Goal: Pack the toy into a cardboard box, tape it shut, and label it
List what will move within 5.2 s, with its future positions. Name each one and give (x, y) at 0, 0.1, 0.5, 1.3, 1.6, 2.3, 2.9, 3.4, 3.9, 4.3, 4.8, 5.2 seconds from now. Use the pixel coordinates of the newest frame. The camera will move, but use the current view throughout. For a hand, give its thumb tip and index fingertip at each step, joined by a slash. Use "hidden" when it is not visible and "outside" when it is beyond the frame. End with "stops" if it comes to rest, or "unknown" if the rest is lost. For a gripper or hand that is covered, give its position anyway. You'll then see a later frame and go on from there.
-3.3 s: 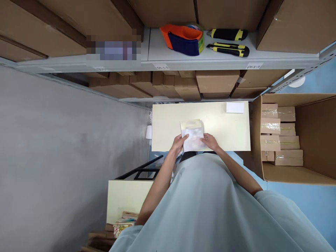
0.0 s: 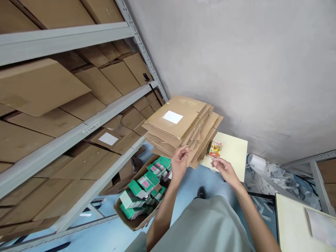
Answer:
small cardboard box with white label: (176, 118) (176, 118) (170, 116) (187, 125) (252, 147) outside outside outside outside outside outside outside
left hand: (188, 152)/(187, 147) (179, 146)/(177, 141) (174, 140)/(171, 135) (185, 140)/(182, 138) (240, 162)/(236, 157) outside outside outside outside outside outside outside
right hand: (214, 163)/(211, 161) (202, 154)/(201, 153) (175, 133)/(179, 138) (200, 153)/(202, 156) (284, 192)/(282, 190) outside outside outside outside outside outside outside

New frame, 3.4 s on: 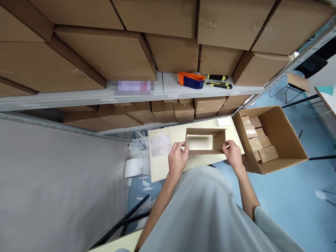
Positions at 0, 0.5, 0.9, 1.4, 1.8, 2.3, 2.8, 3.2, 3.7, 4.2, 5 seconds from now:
orange and blue tape dispenser: (191, 80) (191, 80) (191, 80) (191, 80) (191, 80) (191, 80) (191, 80) (191, 80) (184, 80) (187, 84) (211, 132)
left hand: (186, 146)/(187, 145) (198, 147)/(198, 142) (193, 146)/(187, 135) (190, 143)/(189, 134) (188, 140)/(187, 139) (188, 141)/(187, 139) (182, 143)/(184, 139) (185, 122)/(185, 118) (189, 90)/(190, 84) (192, 101)/(192, 95) (210, 143)/(207, 140)
right hand: (224, 144)/(224, 145) (215, 145)/(213, 141) (218, 140)/(216, 135) (217, 135)/(216, 131) (216, 134)/(216, 135) (216, 135)/(216, 135) (214, 138)/(215, 136) (206, 118)/(206, 113) (193, 88)/(190, 79) (195, 94)/(191, 88) (210, 136)/(206, 137)

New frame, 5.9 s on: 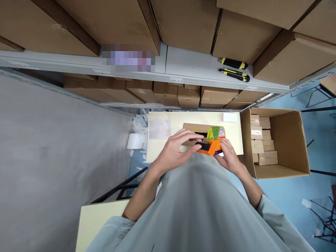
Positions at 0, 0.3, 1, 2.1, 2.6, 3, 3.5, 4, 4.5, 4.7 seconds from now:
small cardboard box with white label: (200, 134) (200, 134) (200, 134) (200, 134) (200, 134) (200, 134) (202, 135) (207, 135) (209, 134) (210, 134)
orange and blue tape dispenser: (211, 142) (210, 147) (200, 157) (204, 134) (206, 134) (207, 133) (211, 135) (216, 134) (224, 133) (227, 133)
left hand: (201, 145)/(205, 139) (199, 147)/(202, 147) (181, 147)/(182, 150) (173, 132)/(173, 133) (178, 133)/(177, 134) (184, 131)/(184, 132) (200, 148)/(186, 124) (203, 147)/(196, 121) (204, 146)/(197, 120) (205, 145)/(198, 121)
right hand: (212, 153)/(211, 147) (212, 156)/(210, 152) (205, 167)/(210, 166) (208, 140)/(215, 138) (210, 139)/(215, 138) (212, 139)/(216, 138) (213, 140)/(217, 139) (214, 139)/(218, 140) (219, 139)/(222, 141) (223, 140)/(226, 141)

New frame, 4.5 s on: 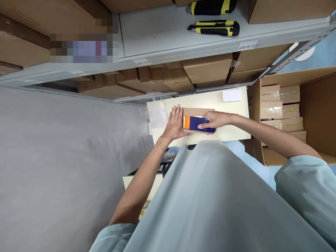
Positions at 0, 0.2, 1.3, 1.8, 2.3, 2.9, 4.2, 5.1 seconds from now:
small cardboard box with white label: (198, 121) (200, 121) (205, 126) (205, 126) (206, 126) (207, 127) (191, 140) (204, 127)
orange and blue tape dispenser: (200, 124) (203, 124) (241, 128) (238, 128) (244, 131) (233, 133) (150, 27) (153, 23)
left hand: (193, 135)/(182, 107) (195, 134)/(183, 108) (195, 137)/(192, 119) (197, 136)/(192, 119) (198, 137)/(194, 119) (196, 138)/(195, 119) (155, 76)/(151, 50) (192, 129)/(182, 123)
right hand: (195, 132)/(204, 132) (200, 132)/(209, 132) (244, 133)/(251, 136) (234, 134)/(243, 134) (245, 138)/(250, 138) (231, 139)/(236, 141) (151, 32)/(152, 27) (214, 129)/(225, 117)

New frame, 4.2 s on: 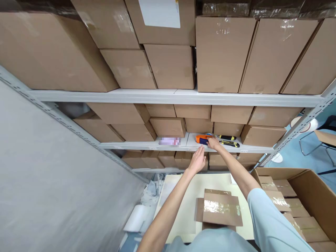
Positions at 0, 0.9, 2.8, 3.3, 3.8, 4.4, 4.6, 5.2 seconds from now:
small cardboard box with white label: (219, 209) (226, 200) (223, 188) (212, 196) (211, 198) (211, 195) (211, 186) (211, 190)
left hand: (204, 157)/(205, 147) (214, 204)/(203, 198) (202, 186)/(205, 183) (194, 201)/(199, 205) (192, 187)/(197, 191) (194, 196)/(194, 196) (195, 193)/(191, 187) (193, 196)/(193, 191)
right hand: (207, 142)/(206, 140) (236, 203)/(242, 191) (248, 189)/(241, 182) (228, 209)/(227, 201) unknown

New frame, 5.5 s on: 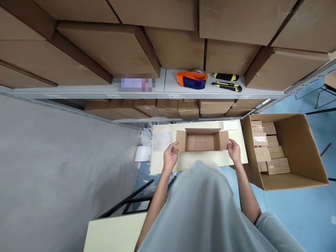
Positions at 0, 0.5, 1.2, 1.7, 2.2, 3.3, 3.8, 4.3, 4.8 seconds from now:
toy in translucent plastic bag: (162, 139) (162, 139) (162, 139) (160, 139) (160, 140) (208, 141) (208, 133) (199, 139) (198, 141)
left hand: (177, 149)/(178, 142) (178, 147)/(179, 144) (149, 147)/(151, 150) (154, 143)/(153, 141) (154, 140)/(153, 144) (205, 146)/(200, 142) (199, 145)/(196, 138) (193, 153)/(195, 150) (192, 156)/(196, 154)
right hand: (228, 142)/(227, 140) (227, 141)/(228, 139) (172, 143)/(173, 139) (164, 144)/(168, 139) unknown

